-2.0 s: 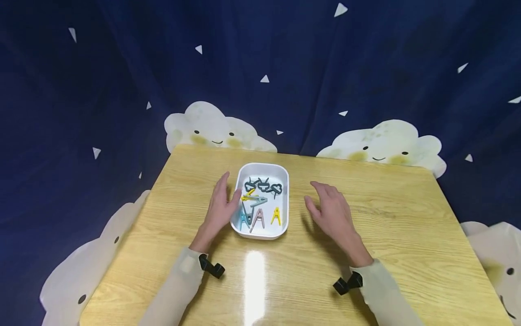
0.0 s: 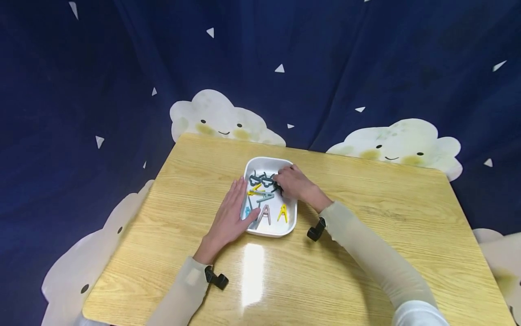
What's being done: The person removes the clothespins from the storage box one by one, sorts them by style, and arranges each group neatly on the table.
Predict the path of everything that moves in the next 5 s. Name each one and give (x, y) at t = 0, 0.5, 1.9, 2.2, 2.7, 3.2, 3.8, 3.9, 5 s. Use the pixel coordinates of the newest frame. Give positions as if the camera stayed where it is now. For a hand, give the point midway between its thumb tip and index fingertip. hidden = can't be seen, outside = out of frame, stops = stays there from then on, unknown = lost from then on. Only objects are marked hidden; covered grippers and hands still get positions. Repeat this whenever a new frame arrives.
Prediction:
dark green plant clip: (277, 186) (279, 188) (284, 178) (298, 173) (316, 171) (317, 176) (316, 179) stops
right hand: (282, 187) (283, 192) (286, 182) (300, 177) (318, 174) (320, 178) (318, 182) stops

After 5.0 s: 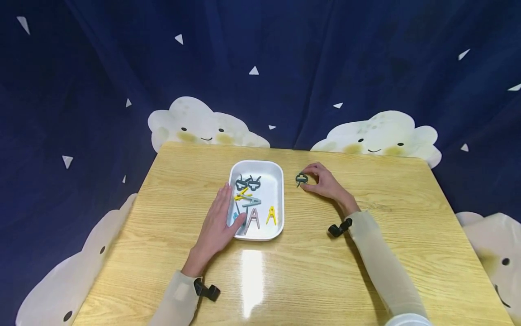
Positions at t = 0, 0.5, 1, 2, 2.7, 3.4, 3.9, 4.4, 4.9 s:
dark green plant clip: (254, 184) (254, 184) (254, 184) (253, 184) (253, 184) (253, 185) (254, 185) (258, 180) (281, 176)
right hand: (303, 180) (301, 174) (274, 181) (258, 186) (258, 188) (258, 190) (257, 189) (261, 184) (284, 181)

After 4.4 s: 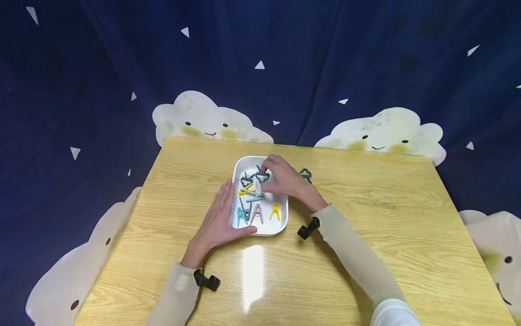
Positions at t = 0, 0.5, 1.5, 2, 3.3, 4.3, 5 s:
dark green plant clip: (262, 175) (285, 172) (321, 172) (324, 177) (323, 177) hidden (323, 177)
right hand: (265, 179) (288, 177) (323, 176) (325, 180) (324, 178) (303, 177) (272, 193)

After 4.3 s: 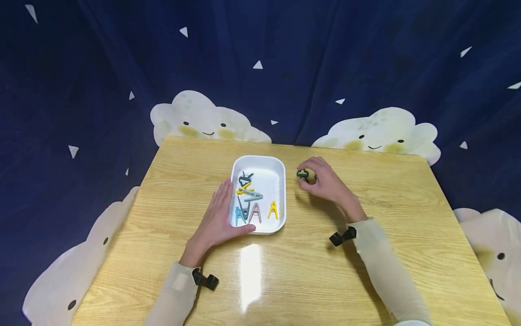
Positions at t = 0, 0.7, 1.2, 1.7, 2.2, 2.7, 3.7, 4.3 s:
dark green plant clip: (245, 178) (245, 178) (245, 178) (245, 180) (248, 178) (253, 180) (256, 183) (257, 182)
right hand: (300, 176) (270, 192) (255, 182) (251, 180) (255, 181) (257, 181) (260, 188) (260, 185)

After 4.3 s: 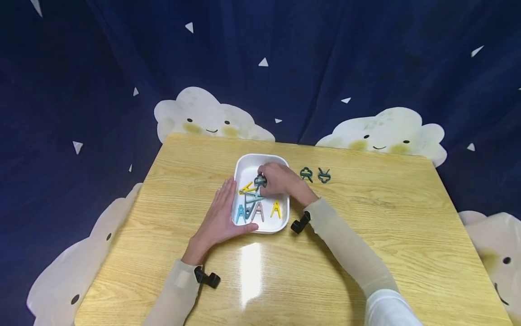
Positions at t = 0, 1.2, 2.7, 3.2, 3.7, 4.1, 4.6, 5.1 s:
dark green plant clip: (260, 181) (283, 171) (340, 174) stops
right hand: (263, 184) (284, 172) (341, 176) (343, 177) (342, 177) (343, 176) (350, 177) (319, 190)

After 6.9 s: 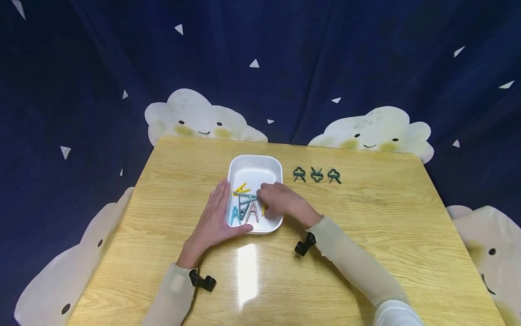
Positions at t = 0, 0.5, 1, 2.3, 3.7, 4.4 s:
yellow clothespin: (265, 209) (266, 207) (264, 205) (269, 194) (299, 190) (300, 192)
right hand: (268, 209) (271, 209) (267, 212) (268, 199) (297, 193) (297, 193)

